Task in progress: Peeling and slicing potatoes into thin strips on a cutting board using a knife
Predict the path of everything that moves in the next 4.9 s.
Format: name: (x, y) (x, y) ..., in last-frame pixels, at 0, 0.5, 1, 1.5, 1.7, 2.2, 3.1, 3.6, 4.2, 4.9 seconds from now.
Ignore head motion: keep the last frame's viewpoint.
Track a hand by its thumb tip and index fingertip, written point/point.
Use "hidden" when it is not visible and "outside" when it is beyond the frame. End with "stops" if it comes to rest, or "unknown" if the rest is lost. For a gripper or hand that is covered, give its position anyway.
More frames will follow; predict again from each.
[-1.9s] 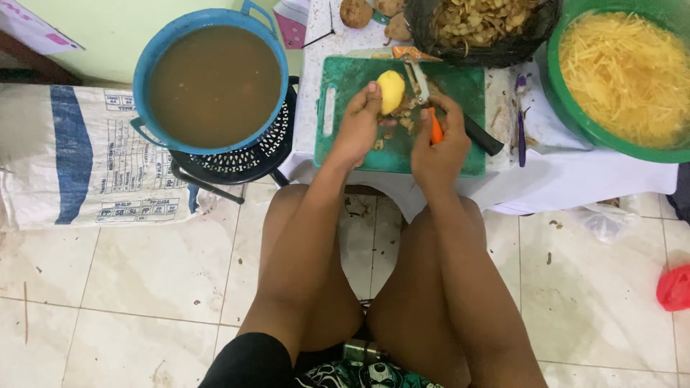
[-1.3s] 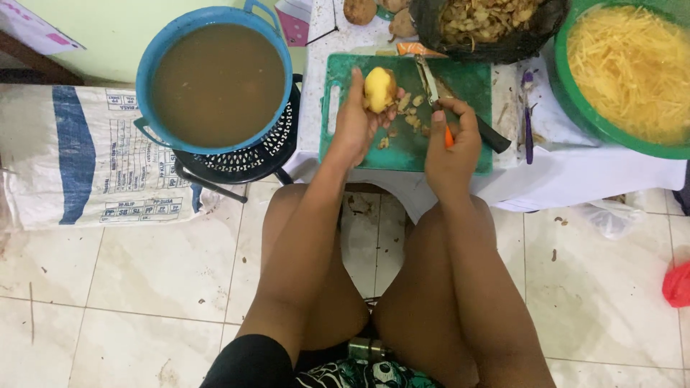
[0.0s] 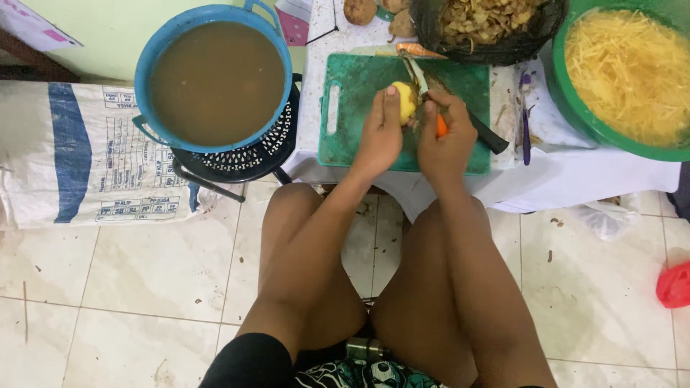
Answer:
partly peeled yellow potato: (402, 101) (391, 95) (413, 104) (385, 96) (386, 92) (387, 98) (400, 98) (395, 101) (387, 92) (388, 88)
orange-handled peeler: (427, 98) (414, 119) (431, 95) (410, 118) (400, 120) (418, 101) (431, 102) (414, 113) (414, 108) (409, 92)
left hand: (398, 88)/(407, 98) (387, 79)/(383, 82) (402, 85)/(416, 97) (367, 69)/(392, 100) (369, 74)/(392, 99) (366, 78)/(388, 105) (384, 78)/(402, 101) (378, 81)/(393, 115) (371, 73)/(390, 106) (371, 65)/(395, 90)
right hand: (430, 103)/(427, 97) (422, 127)/(416, 119) (439, 101)/(430, 96) (414, 125)/(411, 118) (406, 130)/(403, 124) (425, 109)/(419, 100) (439, 111)/(430, 102) (418, 126)/(420, 112) (417, 121)/(420, 111) (414, 108)/(417, 95)

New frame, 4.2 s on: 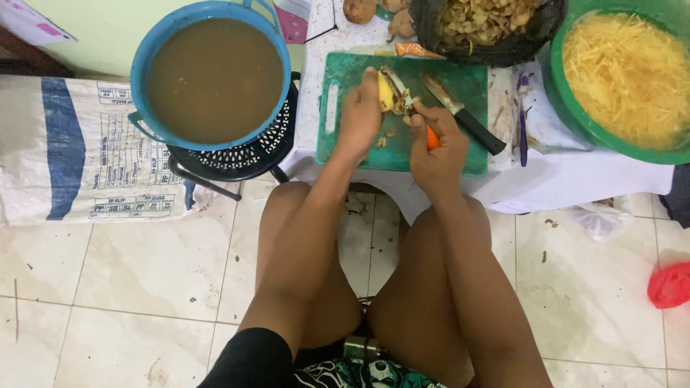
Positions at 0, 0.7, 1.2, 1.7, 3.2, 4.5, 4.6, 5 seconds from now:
orange-handled peeler: (412, 108) (407, 92) (401, 87) (409, 101) (412, 99) (407, 115) (408, 112) (410, 103)
left hand: (370, 72)/(388, 105) (370, 64)/(393, 89) (369, 67)/(390, 86) (378, 64)/(393, 90) (375, 77)/(390, 95) (370, 72)/(388, 97) (373, 72)/(390, 98) (380, 77)/(398, 94)
right hand: (415, 120)/(418, 111) (412, 107)/(415, 94) (409, 100)/(408, 87) (413, 114)/(414, 103) (419, 104)/(415, 112) (409, 125)/(411, 118) (412, 124)/(412, 117) (412, 112)/(412, 106)

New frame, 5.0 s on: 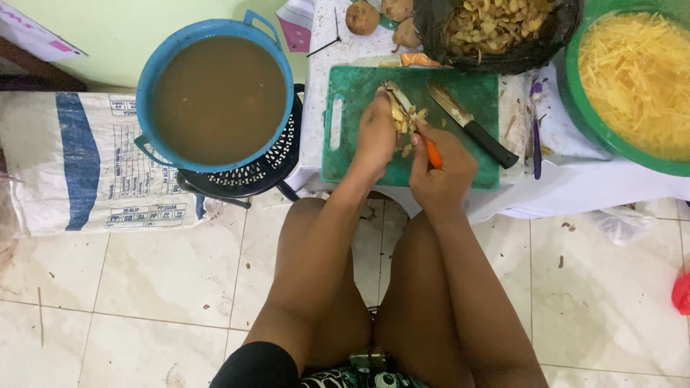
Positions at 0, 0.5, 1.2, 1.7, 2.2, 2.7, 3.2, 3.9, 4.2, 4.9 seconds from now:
partly peeled yellow potato: (398, 111) (405, 114) (395, 108) (397, 107) (408, 114) (385, 103) (398, 112) (399, 115) (409, 118) (394, 111)
orange-handled peeler: (415, 125) (424, 118) (418, 122) (429, 125) (439, 112) (423, 129) (425, 118) (424, 124) (443, 121) (434, 121)
left hand: (385, 92)/(404, 106) (389, 91)/(408, 111) (382, 88)/(397, 113) (387, 84)/(398, 107) (393, 90)/(400, 89) (378, 78)/(391, 105) (387, 91)/(398, 110) (388, 91)/(399, 108) (399, 90)/(414, 108) (376, 82)/(398, 105)
right hand: (417, 135)/(417, 128) (425, 127)/(424, 125) (418, 132)/(418, 126) (432, 132)/(429, 131) (440, 117)/(439, 112) (424, 136)/(424, 132) (422, 124)/(423, 122) (424, 132)/(425, 127) (449, 126)/(446, 120) (439, 126)/(437, 123)

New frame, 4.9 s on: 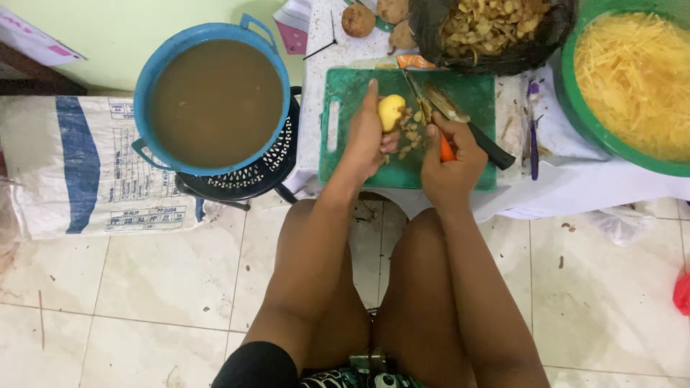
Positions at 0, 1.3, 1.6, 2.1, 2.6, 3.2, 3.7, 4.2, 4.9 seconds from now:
partly peeled yellow potato: (391, 111) (389, 104) (388, 106) (398, 109) (395, 106) (401, 111) (407, 114) (402, 112) (391, 109)
orange-handled peeler: (430, 120) (410, 132) (409, 129) (427, 118) (412, 131) (434, 116) (431, 115) (423, 117) (410, 131)
left hand: (373, 82)/(395, 105) (368, 83)/(395, 112) (370, 84)/(391, 115) (384, 84)/(403, 119) (380, 83)/(398, 118) (387, 86)/(400, 128) (395, 88)/(410, 112) (389, 86)/(408, 123) (369, 82)/(401, 111)
right hand: (436, 125)/(433, 122) (411, 142)/(415, 135) (409, 137)/(410, 129) (432, 127)/(430, 120) (415, 139)/(416, 133) (437, 122)/(436, 118) (431, 120)/(431, 118) (426, 123)/(425, 123) (410, 140)/(411, 137)

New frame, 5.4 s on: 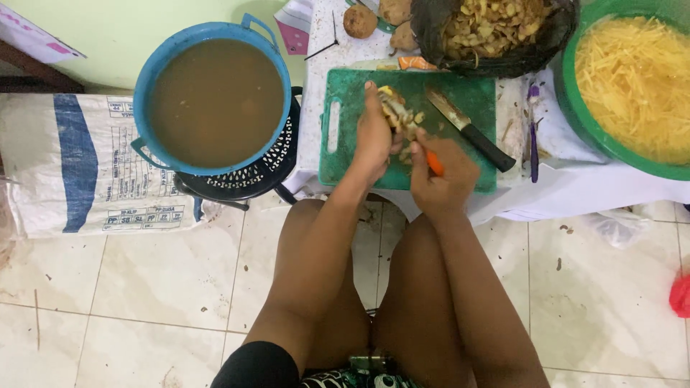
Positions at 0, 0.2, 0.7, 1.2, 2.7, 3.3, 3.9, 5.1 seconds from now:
partly peeled yellow potato: (389, 105) (391, 105) (405, 113) (401, 113) (395, 112) (400, 117) (401, 114) (407, 114)
orange-handled peeler: (413, 133) (409, 134) (430, 120) (420, 125) (426, 128) (426, 129) (416, 130) (427, 119)
left hand: (368, 85)/(401, 113) (374, 85)/(400, 116) (390, 88)/(413, 113) (383, 88)/(405, 98) (379, 84)/(404, 121) (384, 90)/(402, 125) (383, 94)/(405, 123) (395, 88)/(414, 118)
right hand: (416, 141)/(417, 139) (414, 143)/(412, 136) (435, 126)/(432, 122) (421, 132)/(421, 132) (426, 134)/(427, 137) (429, 134)/(428, 133) (420, 134)/(418, 130) (426, 126)/(426, 126)

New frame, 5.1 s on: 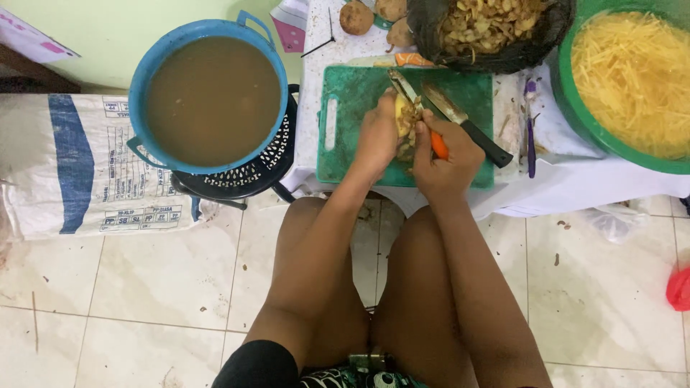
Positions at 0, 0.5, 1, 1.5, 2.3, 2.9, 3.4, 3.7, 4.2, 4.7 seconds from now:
partly peeled yellow potato: (403, 110) (399, 103) (394, 101) (394, 99) (407, 107) (394, 107) (394, 106) (395, 101) (399, 108) (396, 108)
orange-handled peeler: (423, 114) (435, 108) (410, 122) (418, 125) (430, 107) (411, 121) (420, 118) (402, 125) (423, 121) (413, 119)
left hand: (390, 84)/(410, 114) (383, 83)/(399, 104) (378, 87)/(380, 78) (378, 81)/(380, 74) (384, 89)/(406, 114) (378, 94)/(400, 108) (379, 88)/(396, 109) (379, 88)/(379, 96) (384, 91)/(397, 83) (378, 95)/(390, 84)
right hand: (422, 121)/(421, 121) (441, 114)/(439, 110) (412, 128)/(411, 123) (421, 131)/(421, 127) (433, 110)/(433, 109) (412, 128)/(414, 126) (419, 127)/(421, 123) (403, 130)/(405, 125) (426, 128)/(425, 123) (418, 124)/(415, 124)

